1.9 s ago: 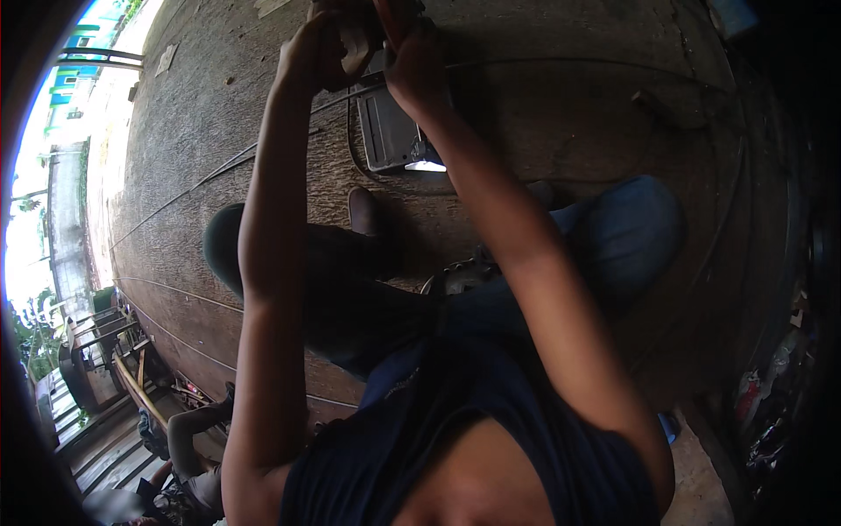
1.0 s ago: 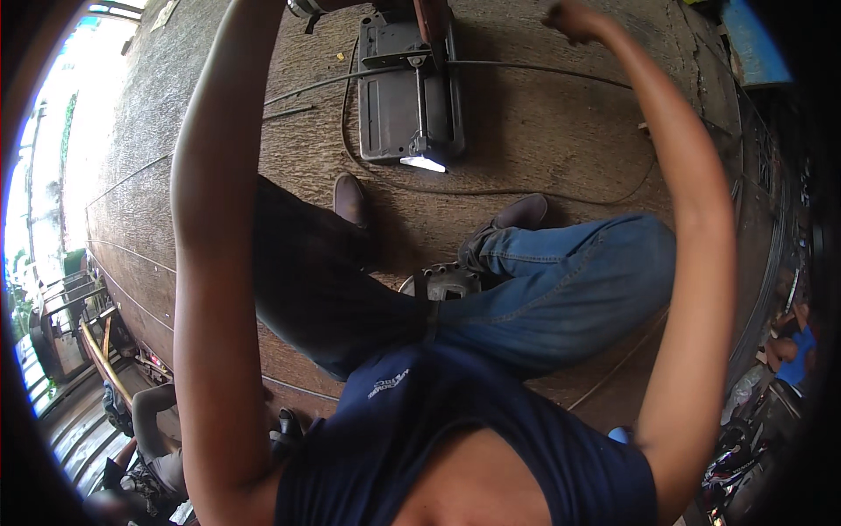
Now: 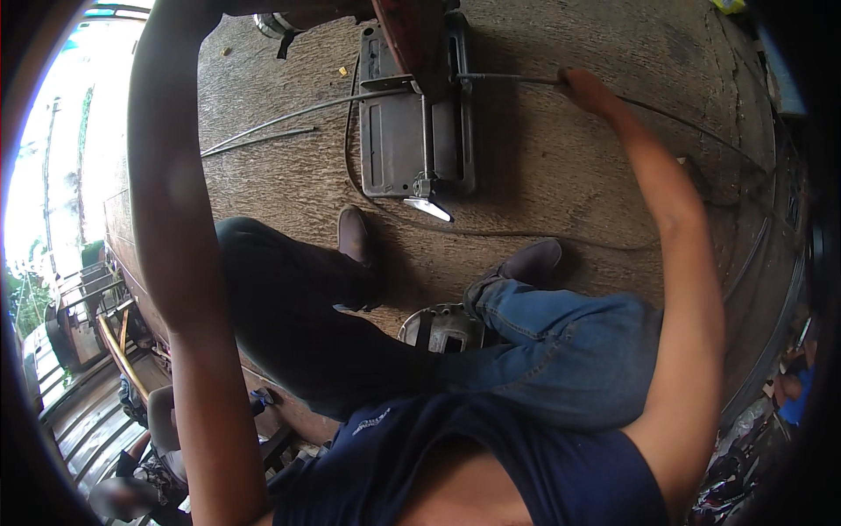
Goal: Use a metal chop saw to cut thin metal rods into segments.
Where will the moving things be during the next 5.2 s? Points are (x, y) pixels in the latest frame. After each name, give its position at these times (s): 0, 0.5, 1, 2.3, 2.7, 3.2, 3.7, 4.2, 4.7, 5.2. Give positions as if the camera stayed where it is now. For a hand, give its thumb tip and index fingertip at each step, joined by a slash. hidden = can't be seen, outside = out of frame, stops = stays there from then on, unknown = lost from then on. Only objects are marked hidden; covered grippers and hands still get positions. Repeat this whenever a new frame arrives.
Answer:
thin metal rod segment: (607, 93) (628, 85) (622, 82) (619, 81) (620, 82) stops
right hand: (559, 88)/(562, 86) (564, 68)/(572, 69) (558, 65)/(566, 67) (554, 64)/(559, 64) (553, 63)/(560, 65) (552, 64)/(562, 68) (552, 64)/(561, 68) stops

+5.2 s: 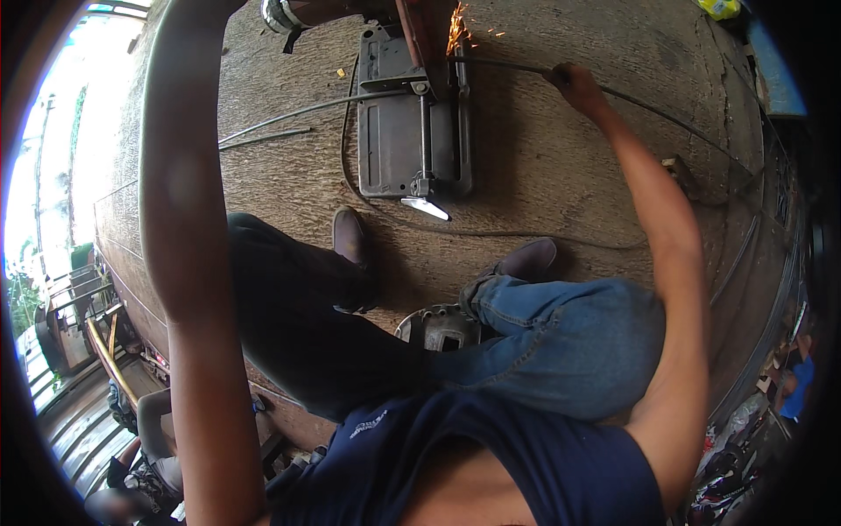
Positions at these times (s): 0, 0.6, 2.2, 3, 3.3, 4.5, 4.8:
thin metal rod segment: (610, 91) (610, 96) (610, 92) (612, 90) (620, 114) (748, 147) (748, 180)
right hand: (546, 74)/(554, 78) (546, 78)/(556, 84) (546, 74)/(554, 74) (544, 74)/(556, 77) (547, 105)/(568, 106) (691, 95)/(692, 49) (676, 133)/(679, 60)

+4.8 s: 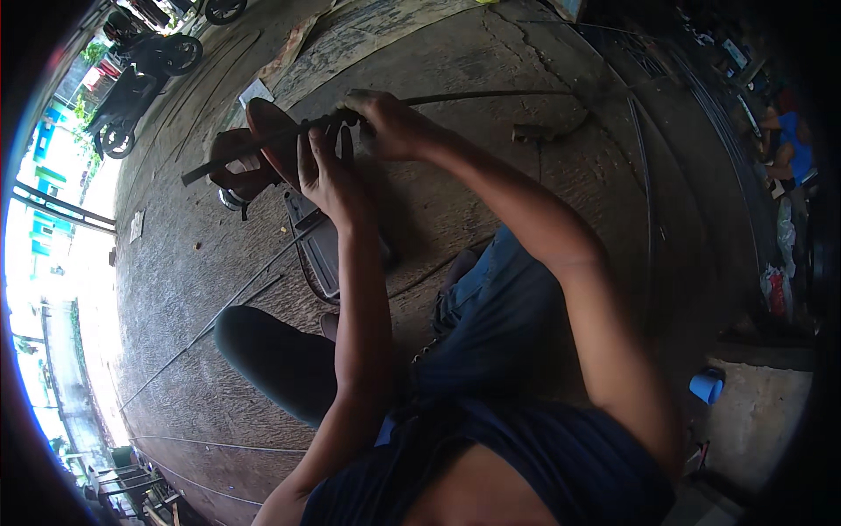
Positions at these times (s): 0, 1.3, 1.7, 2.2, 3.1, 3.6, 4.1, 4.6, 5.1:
thin metal rod segment: (410, 101) (372, 75) (268, 154) (254, 169) (360, 117) (473, 134) (570, 224) (602, 212) (626, 228)
left hand: (309, 137)/(315, 123) (136, 246)/(131, 242) (166, 248)/(167, 241) (156, 259)/(161, 251) (155, 255)/(146, 246) (107, 163)/(100, 152) outside outside (214, 45)/(219, 24)
right hand: (364, 130)/(340, 110) (497, 34)/(479, 32) (518, 48)/(504, 45) (508, 50)/(501, 49) (529, 72)/(522, 67) (629, 160)/(621, 152) (624, 306)/(612, 300) (588, 287)/(582, 291) (621, 333)/(617, 340)

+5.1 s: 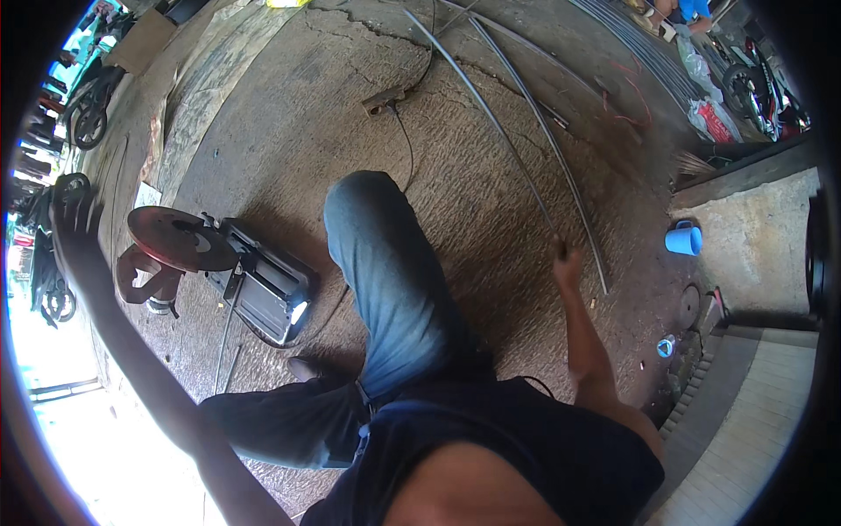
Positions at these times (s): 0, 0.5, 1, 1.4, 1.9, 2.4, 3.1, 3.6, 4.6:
thin metal rod segment: (506, 138) (523, 121) (521, 96) (554, 181) (554, 196) (558, 177) (458, 84) (458, 84) hidden
left hand: (63, 213)/(62, 190) (80, 342)/(81, 322) (93, 388)/(91, 374) (106, 366)/(92, 355) (112, 346)/(103, 327) (115, 354)/(109, 341) (117, 358)/(120, 346) (131, 348)/(136, 344) (188, 348)/(179, 344)
right hand: (556, 237)/(558, 245) (551, 204)/(558, 211) (542, 146)/(548, 147) (492, 192)/(497, 190) (556, 248)/(561, 249) (562, 226)/(578, 221) (437, 78)/(431, 73) (306, 317)/(316, 300) (300, 291)/(312, 310)

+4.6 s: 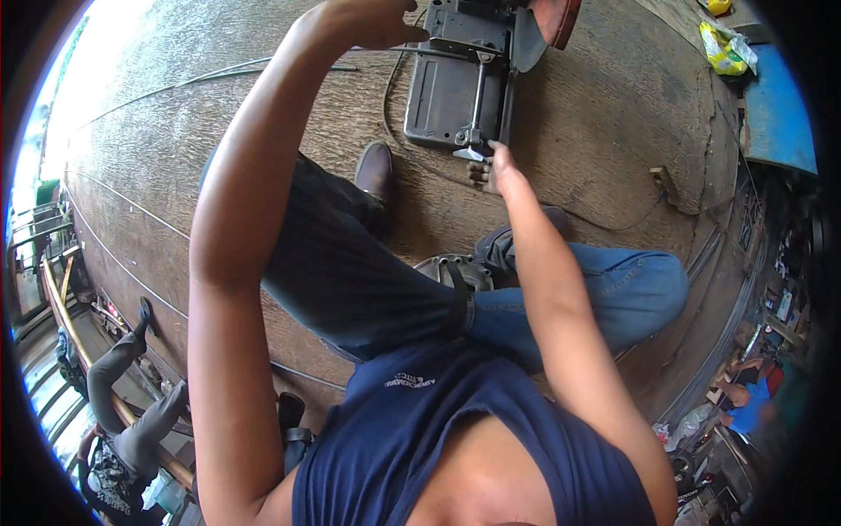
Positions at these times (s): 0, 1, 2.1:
left hand: (423, 33)/(404, 9) (432, 38)/(415, 11) (443, 38)/(430, 7)
right hand: (487, 143)/(466, 162) (461, 147)/(468, 146) (440, 135)/(430, 135)

